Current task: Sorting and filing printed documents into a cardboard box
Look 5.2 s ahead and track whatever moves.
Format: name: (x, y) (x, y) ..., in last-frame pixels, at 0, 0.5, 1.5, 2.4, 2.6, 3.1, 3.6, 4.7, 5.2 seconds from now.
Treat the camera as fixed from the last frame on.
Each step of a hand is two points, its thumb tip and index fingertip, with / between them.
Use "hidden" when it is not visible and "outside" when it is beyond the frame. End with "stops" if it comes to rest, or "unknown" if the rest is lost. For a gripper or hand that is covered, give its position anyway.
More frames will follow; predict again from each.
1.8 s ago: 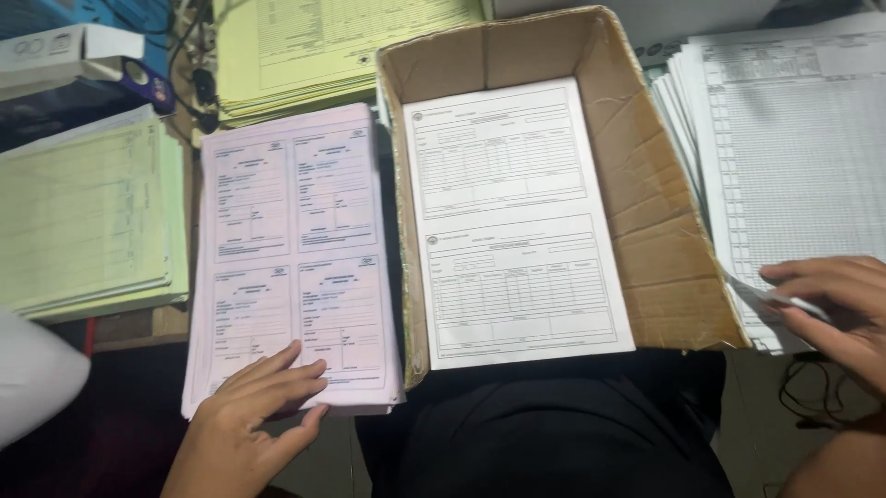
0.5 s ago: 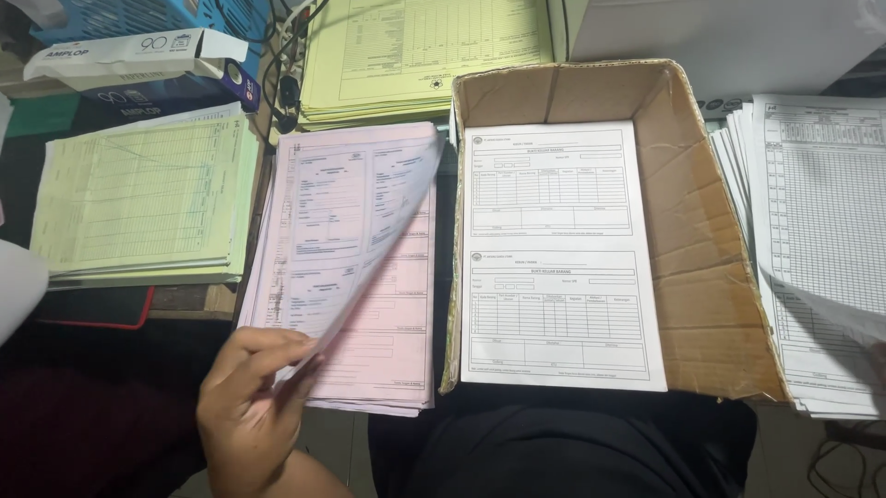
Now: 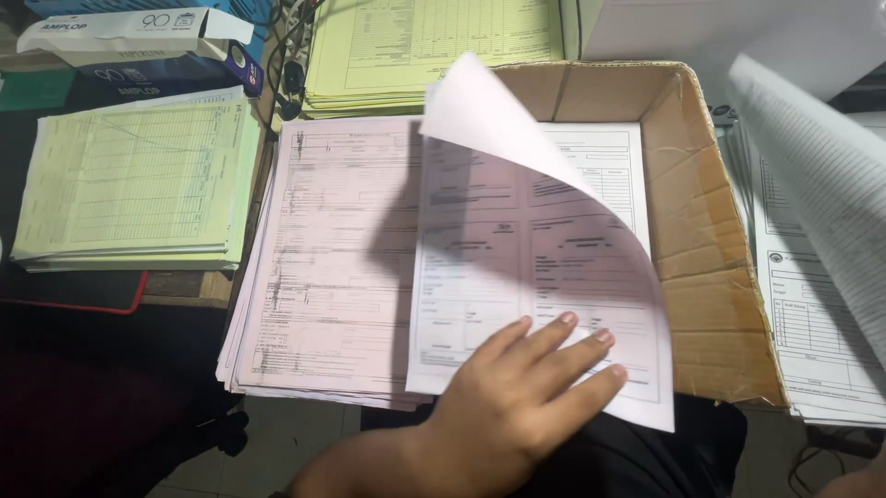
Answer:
pink four-panel form: (537, 263) (567, 243) hidden hidden hidden hidden hidden hidden hidden
white grid sheet: hidden (700, 253) (567, 249) (564, 250) (572, 250) stops
white two-table form: (817, 325) (817, 325) (817, 325) (817, 325) (817, 325) (817, 325) (817, 325) outside outside
left hand: (586, 398)/(613, 375) (613, 369)/(623, 352) outside (483, 400)/(474, 328) (483, 401)/(438, 273) (508, 389)/(455, 256) (509, 405)/(479, 270) (498, 362)/(488, 293) (490, 367)/(477, 294)

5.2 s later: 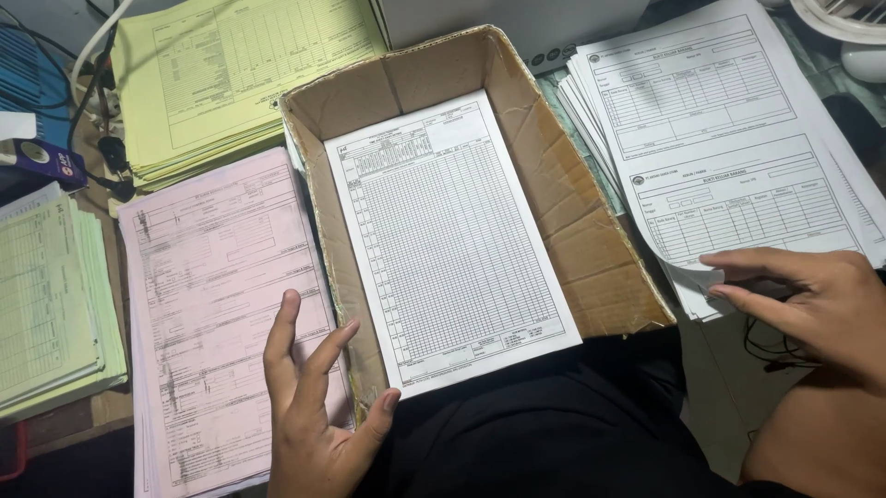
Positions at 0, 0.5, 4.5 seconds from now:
pink lined form: (228, 315) (228, 315) (439, 233)
white two-table form: (717, 152) (711, 142) (588, 171)
left hand: (396, 395)/(360, 327) (386, 422)/(354, 344) (503, 342)/(510, 317)
right hand: (722, 296)/(709, 254) (706, 262)/(729, 227) (748, 302)/(711, 259)

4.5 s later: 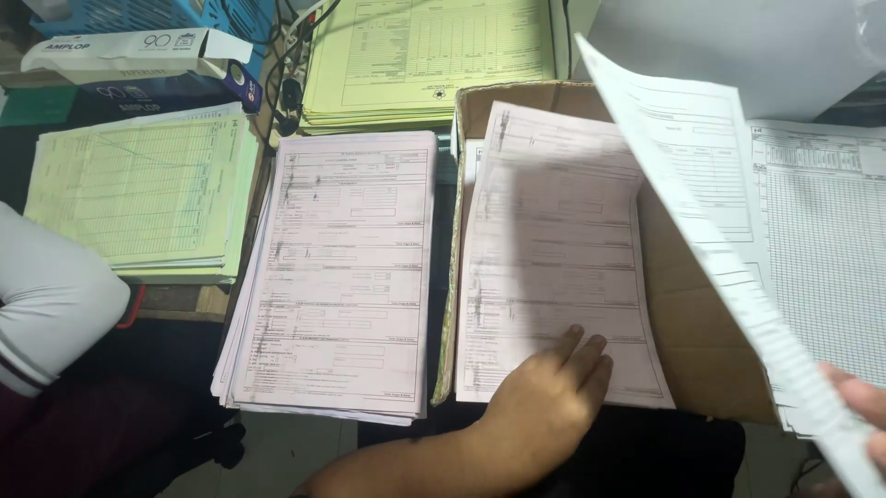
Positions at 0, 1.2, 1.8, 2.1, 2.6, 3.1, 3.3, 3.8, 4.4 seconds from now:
white two-table form: (720, 249) (556, 274) (559, 263) stops
white grid sheet: (831, 263) (831, 263) (831, 263) (831, 263) (831, 263) (831, 263) outside (883, 240) (865, 250)
left hand: (589, 381)/(603, 359) outside (441, 350)/(417, 270) (449, 355)/(436, 263) (410, 368)/(419, 301) (348, 409)/(343, 373) (346, 410)/(347, 380) (347, 399)/(350, 397) (349, 408)/(354, 385)
right hand: (877, 448)/(842, 386) (542, 450)/(513, 391) (870, 435)/(838, 366) (824, 335)/(746, 276) (884, 341)/(841, 293) (785, 409)/(791, 367) (826, 387)/(816, 371) outside (862, 406)/(849, 381)

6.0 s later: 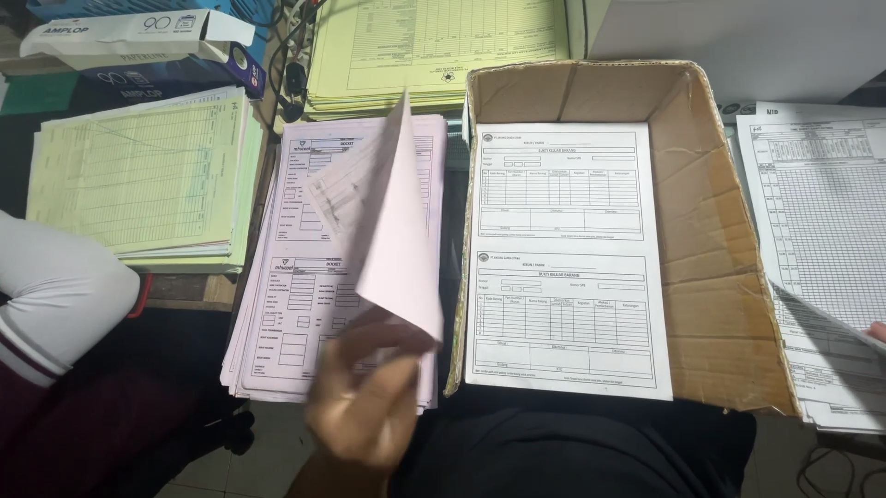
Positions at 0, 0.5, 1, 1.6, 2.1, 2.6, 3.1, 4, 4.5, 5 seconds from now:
pink lined form: (381, 221) (585, 244) (581, 253) (626, 167) hidden hidden hidden hidden hidden hidden
white grid sheet: hidden hidden (810, 263) (610, 264) (578, 259) stops
pink docket form: (305, 270) (305, 270) (305, 270) (305, 270) (305, 270) (305, 270) (305, 270) (360, 244) (357, 255) (363, 242)
white checklist form: hidden outside outside outside outside outside outside outside (872, 231) (842, 234)
left hand: (421, 356)/(413, 339) (647, 410)/(637, 424) (600, 398)/(638, 376) (626, 471)/(644, 438) outside (470, 491)/(465, 496) (395, 411)/(348, 412) (344, 387)/(359, 376) (356, 394)/(360, 385) (353, 346)/(338, 337)

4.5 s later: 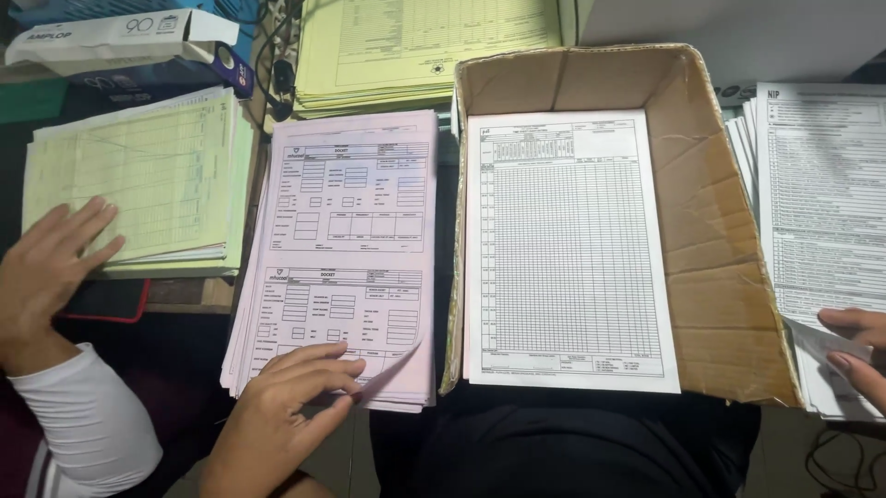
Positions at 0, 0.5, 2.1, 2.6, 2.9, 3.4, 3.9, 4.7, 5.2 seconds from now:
pink docket form: (346, 260) (351, 248) (558, 240) (558, 160) (464, 305) hidden hidden hidden hidden
white checklist form: (866, 216) (838, 218) (711, 275) (567, 287) (555, 239) stops
open cardboard box: (602, 224) (602, 224) (602, 224) (602, 224) (602, 224) (602, 224) (602, 224) (569, 214) (577, 213)
left hand: (352, 399)/(356, 390) (345, 353)/(329, 345) (581, 382)/(591, 350) (589, 389)/(591, 348) (566, 440)/(582, 403) (444, 403)/(442, 398) (448, 336)/(408, 241) (486, 381)/(491, 278) (492, 369)/(495, 304)

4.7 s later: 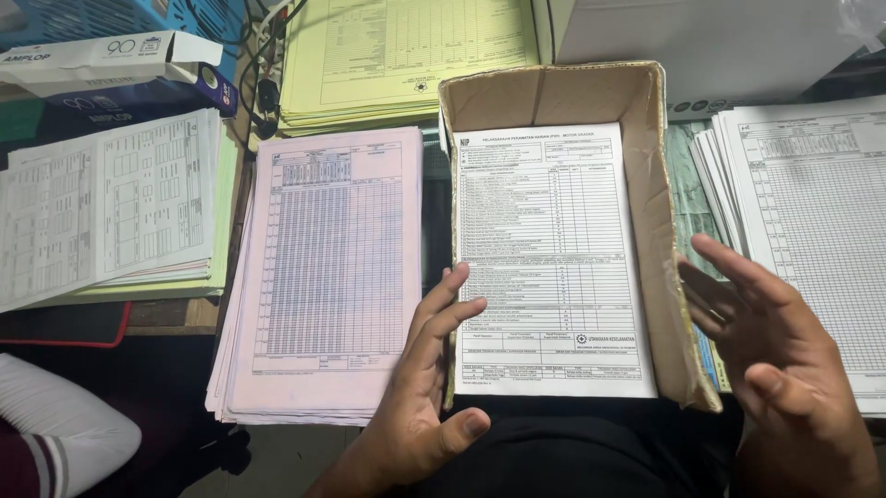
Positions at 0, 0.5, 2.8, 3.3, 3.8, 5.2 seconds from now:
pink grid sheet: (332, 270) (332, 270) (325, 265) (332, 254) (356, 227) (552, 297)
white grid sheet: (824, 228) (824, 228) hidden hidden (828, 205) (698, 241)
left hand: (486, 417)/(488, 304) (491, 402)/(492, 332) (316, 400)/(328, 392) (273, 371)/(275, 355) (320, 352)/(320, 343) (588, 427)/(599, 370)
right hand: (757, 371)/(717, 255) (747, 341)/(719, 300) unknown

